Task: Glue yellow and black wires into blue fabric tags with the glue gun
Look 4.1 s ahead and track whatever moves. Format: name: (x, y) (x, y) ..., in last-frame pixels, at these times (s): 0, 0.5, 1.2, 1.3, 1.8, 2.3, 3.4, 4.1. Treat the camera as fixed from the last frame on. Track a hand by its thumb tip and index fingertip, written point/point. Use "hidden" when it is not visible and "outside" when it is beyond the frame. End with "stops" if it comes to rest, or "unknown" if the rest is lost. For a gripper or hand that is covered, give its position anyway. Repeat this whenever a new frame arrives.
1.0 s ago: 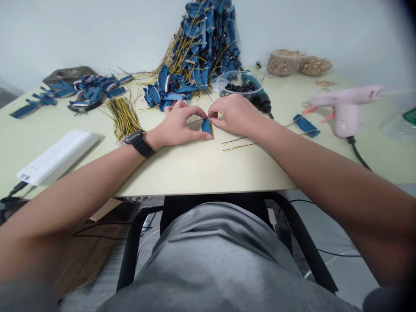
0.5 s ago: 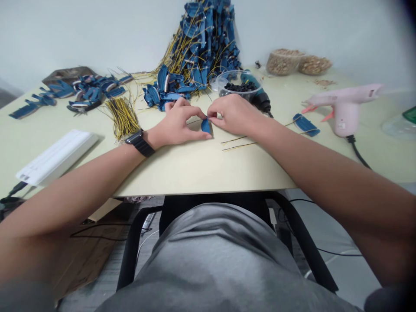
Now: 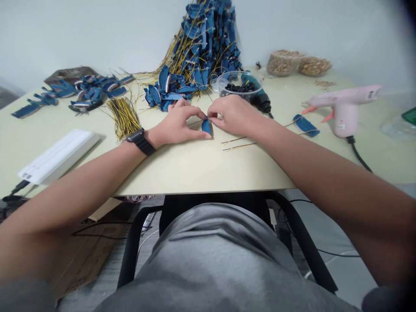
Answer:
left hand: (213, 141)/(204, 123) (214, 141)/(207, 122) (215, 140)/(207, 124) (216, 140)/(206, 125) (216, 139)/(208, 126) (216, 141)/(205, 120) (203, 142)/(209, 121) (202, 142)/(208, 124)

